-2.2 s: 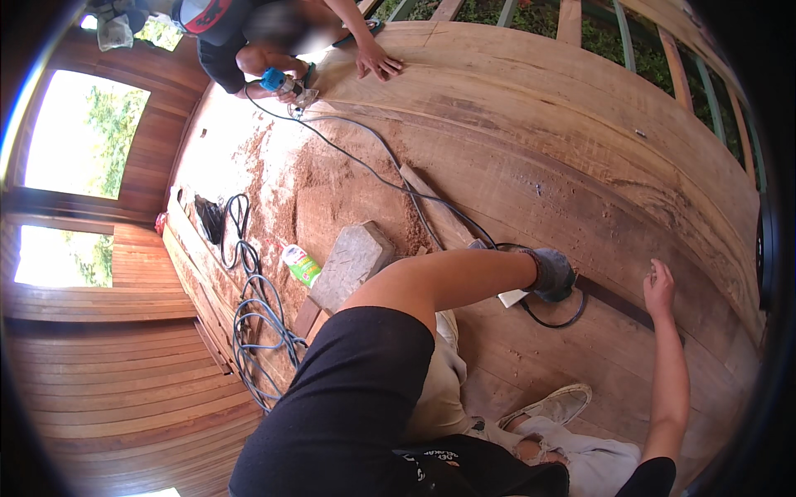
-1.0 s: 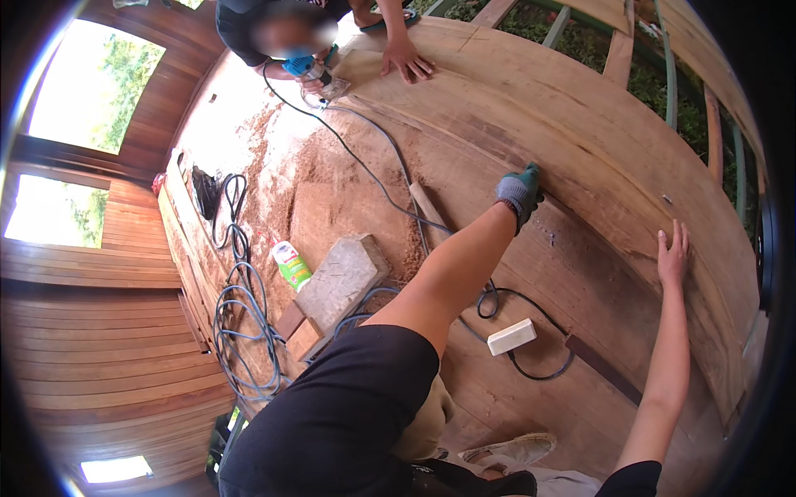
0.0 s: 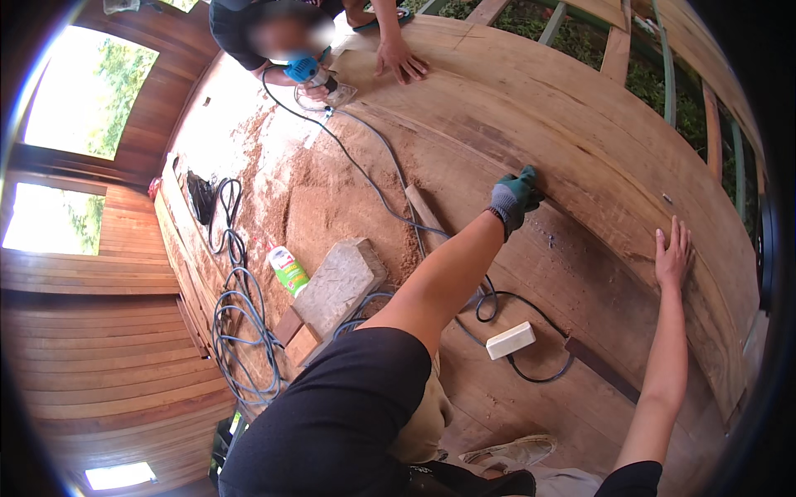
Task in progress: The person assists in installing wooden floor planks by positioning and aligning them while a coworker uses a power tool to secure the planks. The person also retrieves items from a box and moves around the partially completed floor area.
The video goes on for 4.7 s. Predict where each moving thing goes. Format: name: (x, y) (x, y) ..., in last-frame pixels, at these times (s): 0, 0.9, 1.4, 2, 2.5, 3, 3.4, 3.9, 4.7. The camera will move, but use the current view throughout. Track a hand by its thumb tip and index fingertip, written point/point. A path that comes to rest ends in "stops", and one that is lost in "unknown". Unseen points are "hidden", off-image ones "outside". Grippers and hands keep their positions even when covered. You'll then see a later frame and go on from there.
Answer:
left hand: (531, 164)/(531, 177) (579, 288)/(566, 289) (575, 305)/(564, 301) (578, 314)/(567, 309) (577, 314)/(567, 309) (579, 315)/(569, 310) (580, 317)/(571, 311) (583, 321)/(573, 316) (592, 340)/(583, 335)
right hand: (661, 232)/(677, 217) (651, 293)/(662, 272) (647, 327)/(662, 304) (647, 340)/(662, 316) (646, 341)/(661, 318) (647, 343)/(662, 320) (648, 344)/(664, 321) (647, 345)/(663, 322) (647, 351)/(662, 330)

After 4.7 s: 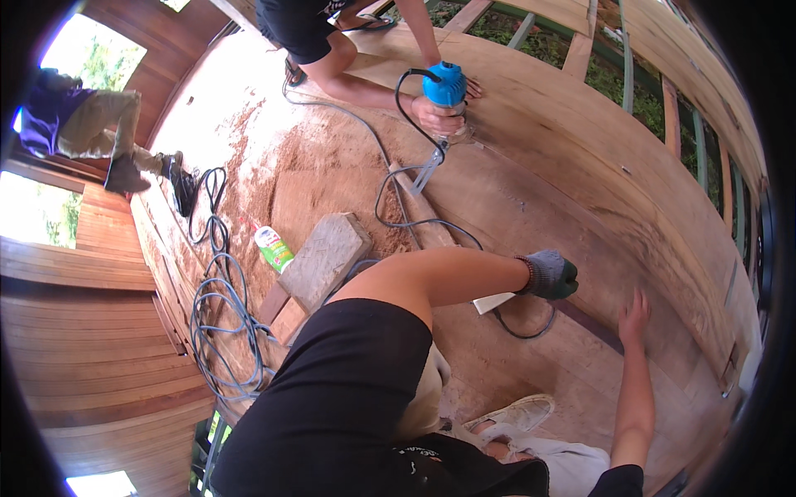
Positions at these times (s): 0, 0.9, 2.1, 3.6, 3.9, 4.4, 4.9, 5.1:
white power socket block: (493, 302) (493, 302) (493, 302) (479, 321) (472, 326) stops
left hand: (573, 285)/(563, 285) (571, 288)/(561, 284) (570, 297)/(562, 293) (502, 321)/(500, 312) (505, 350)/(505, 341) (511, 350)/(510, 340) (519, 354)/(516, 344) (521, 355)/(518, 345)
right hand: (626, 310)/(637, 288) (630, 318)/(641, 297) (631, 323)/(643, 303) (571, 344)/(573, 341) (576, 333)/(578, 331) (589, 338)/(591, 331) (592, 340)/(595, 334) (594, 339)/(598, 334)

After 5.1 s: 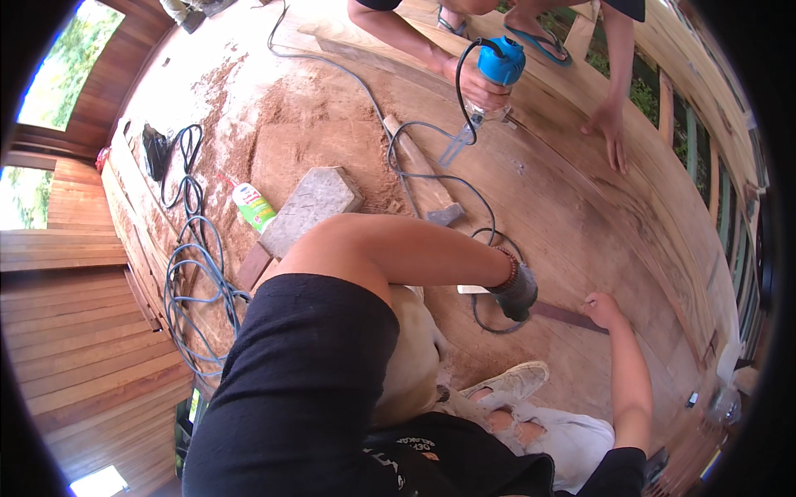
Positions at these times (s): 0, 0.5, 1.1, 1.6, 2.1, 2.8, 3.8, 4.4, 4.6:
left hand: (522, 319)/(517, 309) (523, 319)/(517, 309) (521, 318)/(514, 309) (518, 313)/(508, 306) (514, 313)/(509, 305) (508, 305)/(499, 296) (517, 302)/(506, 293) stops
right hand: (584, 309)/(587, 304) (587, 306)/(588, 302) (588, 309)/(590, 304) (607, 318)/(610, 323) (604, 318)/(607, 322) (603, 315)/(605, 316) (617, 333)/(622, 334) (615, 343)/(619, 345) (617, 350)/(620, 352)

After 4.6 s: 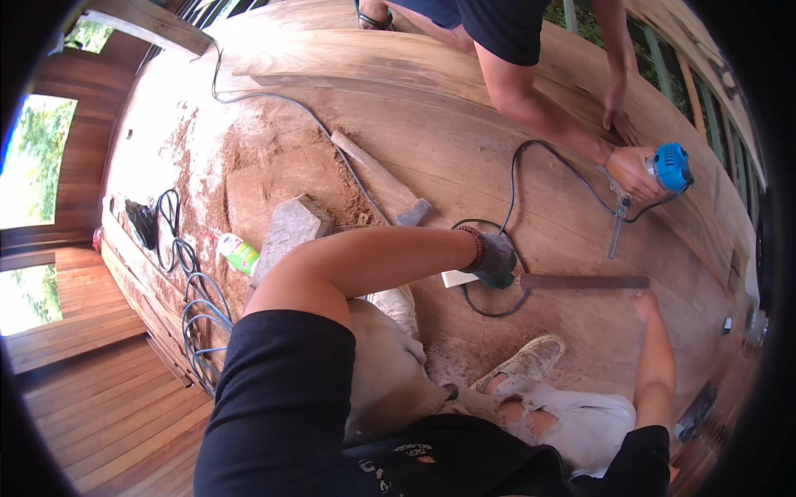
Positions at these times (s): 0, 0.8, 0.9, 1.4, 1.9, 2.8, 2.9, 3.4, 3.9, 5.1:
white power socket block: (459, 277) (453, 280) (445, 283) (478, 266) (489, 267) (485, 268) (485, 268) (486, 261) (449, 284) (451, 276)
left hand: (506, 279)/(497, 270) (494, 289)/(485, 283) (485, 303)/(478, 295) (469, 304)/(461, 298) (484, 297)/(474, 292) (473, 298)/(475, 295) (474, 298)/(475, 294) (479, 290)/(476, 286) (483, 291)/(479, 286) (484, 276)/(467, 271)
right hand: (633, 296)/(637, 297) (623, 306)/(625, 311) (627, 305)/(629, 310) (619, 271)/(623, 271) (602, 256)/(604, 255) (592, 195)/(596, 167) (591, 195)/(595, 166) (594, 189)/(601, 164) (603, 205)/(612, 190) (583, 318)/(587, 317)

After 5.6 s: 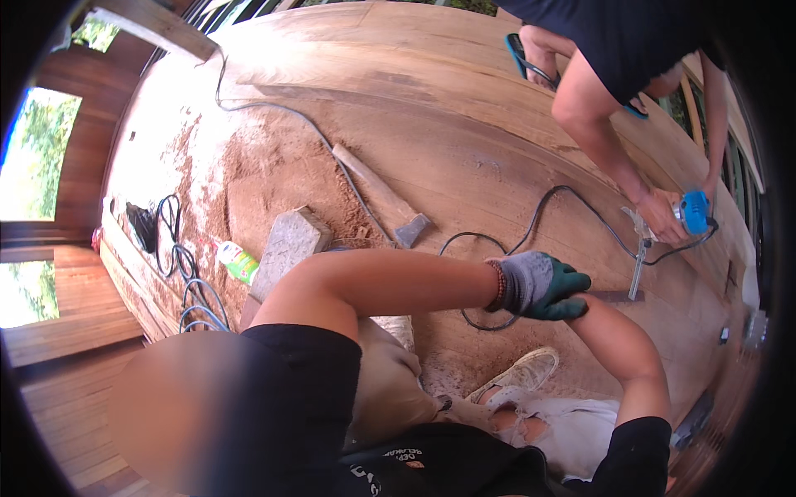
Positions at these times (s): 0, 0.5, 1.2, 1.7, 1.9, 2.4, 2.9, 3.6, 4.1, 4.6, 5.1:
black router power cord: (547, 196) (533, 229) (542, 235) (560, 269) (567, 268) (606, 271) stops
left hand: (576, 304)/(573, 283) (499, 251)/(489, 247) (448, 136)/(440, 101) (491, 185)/(504, 164) (485, 212)/(496, 196) (464, 219)/(478, 205) (456, 221)/(466, 208) (456, 222)/(464, 210) (454, 221)/(462, 208) (450, 220)/(454, 209) (468, 227)/(467, 216)
right hand: (503, 293)/(498, 286) (518, 282)/(520, 273) (538, 279)/(540, 276) (542, 277)/(543, 272) (544, 276)/(545, 272) (538, 262)/(539, 264) (538, 259)/(538, 258) (540, 259)/(540, 259) (541, 260)/(543, 261) (533, 250)/(534, 248) (549, 257)/(548, 252)

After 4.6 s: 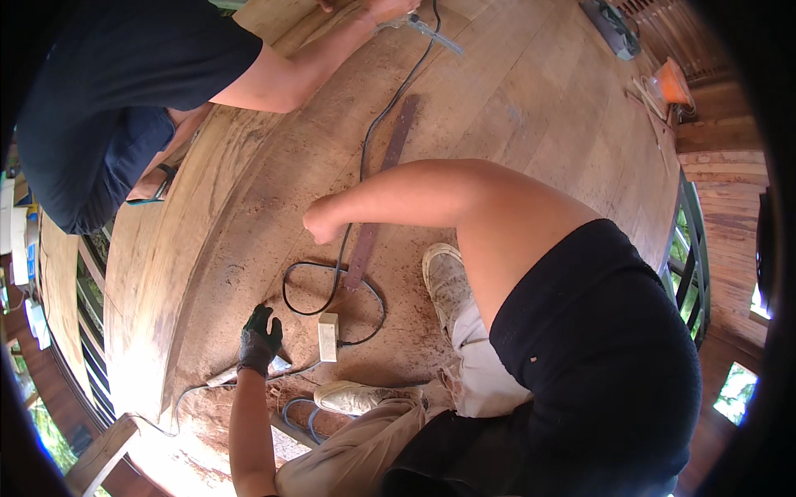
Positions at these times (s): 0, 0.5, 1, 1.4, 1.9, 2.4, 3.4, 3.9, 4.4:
black router power cord: (364, 149) (364, 149) (367, 139) (397, 128) (430, 109) (382, 108) (383, 114) (396, 141) (410, 132)
left hand: (276, 320)/(270, 310) (283, 310)/(276, 301) (300, 309)/(288, 297) (310, 291)/(299, 274) (304, 287)/(297, 272) (284, 303)/(280, 296) (280, 316)/(277, 307) stops
right hand: (321, 239)/(324, 231) (330, 226)/(330, 219) (390, 123)/(375, 112) (435, 93)/(429, 91) (489, 55)/(490, 48) (446, 59)/(445, 57) (358, 166)/(358, 163) (342, 233)/(342, 228) (342, 221)/(343, 216)

